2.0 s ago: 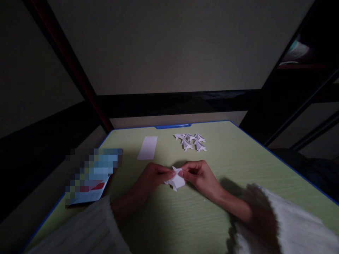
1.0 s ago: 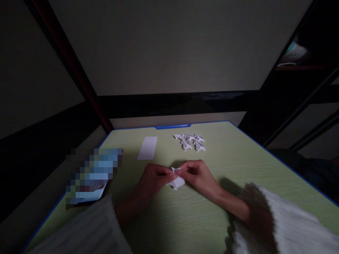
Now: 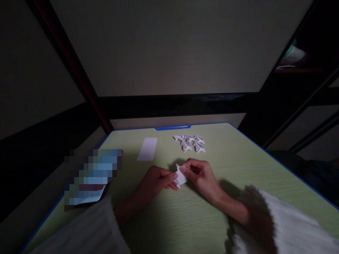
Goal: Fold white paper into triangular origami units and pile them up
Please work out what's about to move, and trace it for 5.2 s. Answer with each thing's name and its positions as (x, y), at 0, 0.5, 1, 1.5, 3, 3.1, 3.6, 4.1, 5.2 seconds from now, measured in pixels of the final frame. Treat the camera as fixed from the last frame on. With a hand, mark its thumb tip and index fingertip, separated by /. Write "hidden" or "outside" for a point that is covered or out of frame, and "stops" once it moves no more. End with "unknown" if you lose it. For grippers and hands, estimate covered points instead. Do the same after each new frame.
folded white origami unit: (180, 177) (178, 172) (179, 173) (179, 176) (174, 169) (174, 171) (176, 174) (176, 176) (174, 177)
left hand: (178, 175)/(180, 185) (174, 167)/(175, 181) (176, 173)/(179, 184) (178, 177)/(179, 190) (172, 166)/(175, 166) (170, 164)/(171, 164) (171, 169)/(174, 170) (170, 170)/(174, 172) (172, 167)/(174, 173)
right hand: (179, 168)/(181, 173) (174, 180)/(179, 173) (175, 177)/(180, 172) (174, 179)/(177, 172) (178, 173)/(182, 169) (177, 175)/(182, 171) (176, 173)/(178, 171) (176, 173)/(173, 171) (179, 174)/(174, 181)

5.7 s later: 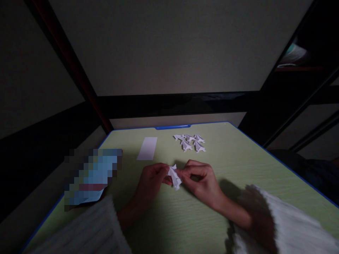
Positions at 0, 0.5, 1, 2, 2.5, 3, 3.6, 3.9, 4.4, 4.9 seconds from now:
left hand: (171, 167)/(174, 172) (173, 167)/(175, 173) (169, 166)/(170, 174) (174, 168)/(172, 172) (171, 170)/(170, 176) (174, 174)/(172, 181) (179, 181)/(178, 173) (178, 180)/(176, 172) (178, 180)/(172, 167) (176, 179)/(172, 162)
right hand: (178, 173)/(176, 181) (180, 175)/(176, 182) (177, 177)/(172, 177) (183, 176)/(173, 180) (178, 173)/(175, 175) (172, 180)/(177, 189) (177, 169)/(181, 178) (177, 170)/(181, 178) (175, 175)/(178, 178) (178, 171)/(180, 176)

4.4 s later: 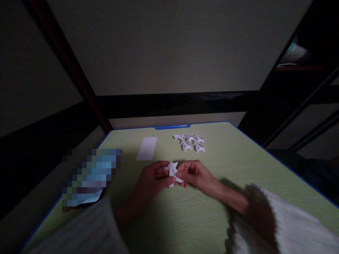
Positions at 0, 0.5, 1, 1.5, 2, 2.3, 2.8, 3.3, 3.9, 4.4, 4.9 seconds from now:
folded white origami unit: (173, 173) (175, 171) (175, 170) (175, 174) (175, 172) (174, 172) (174, 175) (177, 180) stops
left hand: (177, 180)/(171, 167) (175, 179)/(171, 162) (170, 176)/(174, 173) (169, 184)/(170, 182) (176, 177)/(174, 179) (176, 178)/(177, 182) (175, 178)/(175, 187) (179, 182)/(176, 192) stops
right hand: (174, 175)/(178, 179) (177, 171)/(180, 176) (176, 171)/(178, 175) (174, 179)/(179, 180) (175, 176)/(178, 177) (174, 179)/(177, 178) (175, 174)/(177, 171) (174, 176)/(176, 179) (175, 173)/(180, 178) (174, 175)/(177, 177) (174, 175)/(177, 165)

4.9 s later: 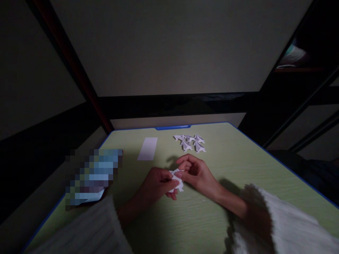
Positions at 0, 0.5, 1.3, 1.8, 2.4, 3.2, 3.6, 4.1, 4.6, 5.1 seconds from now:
folded white origami unit: (177, 180) (175, 179) (174, 174) (174, 175) (174, 174) (176, 169) (175, 166) (174, 162) (174, 161) (179, 157)
left hand: (181, 183)/(177, 190) (179, 181)/(176, 188) (177, 176)/(176, 183) (178, 178)/(175, 186) (178, 176)/(175, 182) (177, 176)/(174, 186) (175, 173)/(171, 184) (172, 171)/(172, 179) (173, 171)/(171, 181) (173, 174)/(171, 181)
right hand: (175, 175)/(178, 165) (178, 176)/(180, 180) (176, 176)/(181, 183) (176, 173)/(181, 179) (176, 173)/(183, 180) (176, 175)/(184, 180) (175, 172)/(182, 180) (176, 168)/(178, 173) (177, 166)/(180, 175) (185, 161)/(186, 167)

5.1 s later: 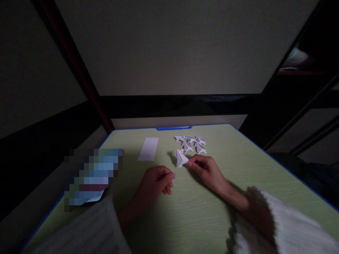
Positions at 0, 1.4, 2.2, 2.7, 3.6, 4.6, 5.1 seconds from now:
folded white origami unit: (181, 158) (195, 155) stops
white rectangular paper sheet: (148, 149) (148, 149) (151, 149) (147, 149) hidden (184, 190) (169, 170)
left hand: (175, 175)/(172, 183) (143, 163)/(151, 158) (147, 157)/(153, 154) (149, 160)/(152, 160) unknown
right hand: (186, 163)/(187, 168) (187, 172)/(194, 182) (186, 174)/(194, 183) (185, 174)/(194, 184) (185, 175)/(192, 184) (182, 182)/(180, 184) (185, 172)/(180, 175)

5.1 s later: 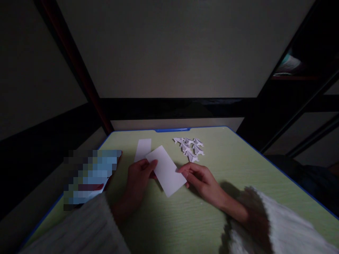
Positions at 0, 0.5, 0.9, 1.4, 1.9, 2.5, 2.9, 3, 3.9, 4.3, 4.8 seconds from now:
white rectangular paper sheet: (166, 170) (166, 170) (178, 177) (178, 175) (177, 174) (177, 175) (175, 179) (174, 182) (176, 179) (174, 179) (176, 171)
left hand: (159, 161)/(156, 169) (162, 164)/(158, 171) (168, 182)/(171, 187) (175, 174)/(174, 179) (172, 171)/(167, 184) (172, 170)/(168, 184) (171, 172)/(171, 181) (172, 173)/(171, 182) (169, 168)/(167, 176) (168, 167)/(162, 179) (169, 168)/(166, 177)
right hand: (182, 173)/(178, 175) (179, 182)/(181, 184) (182, 171)/(187, 175) (182, 170)/(188, 175) (182, 168)/(188, 175) (181, 171)/(191, 172) (180, 173)/(175, 172) (179, 174)/(175, 177) (179, 173)/(190, 181) (179, 176)/(191, 185) (183, 168)/(192, 181)

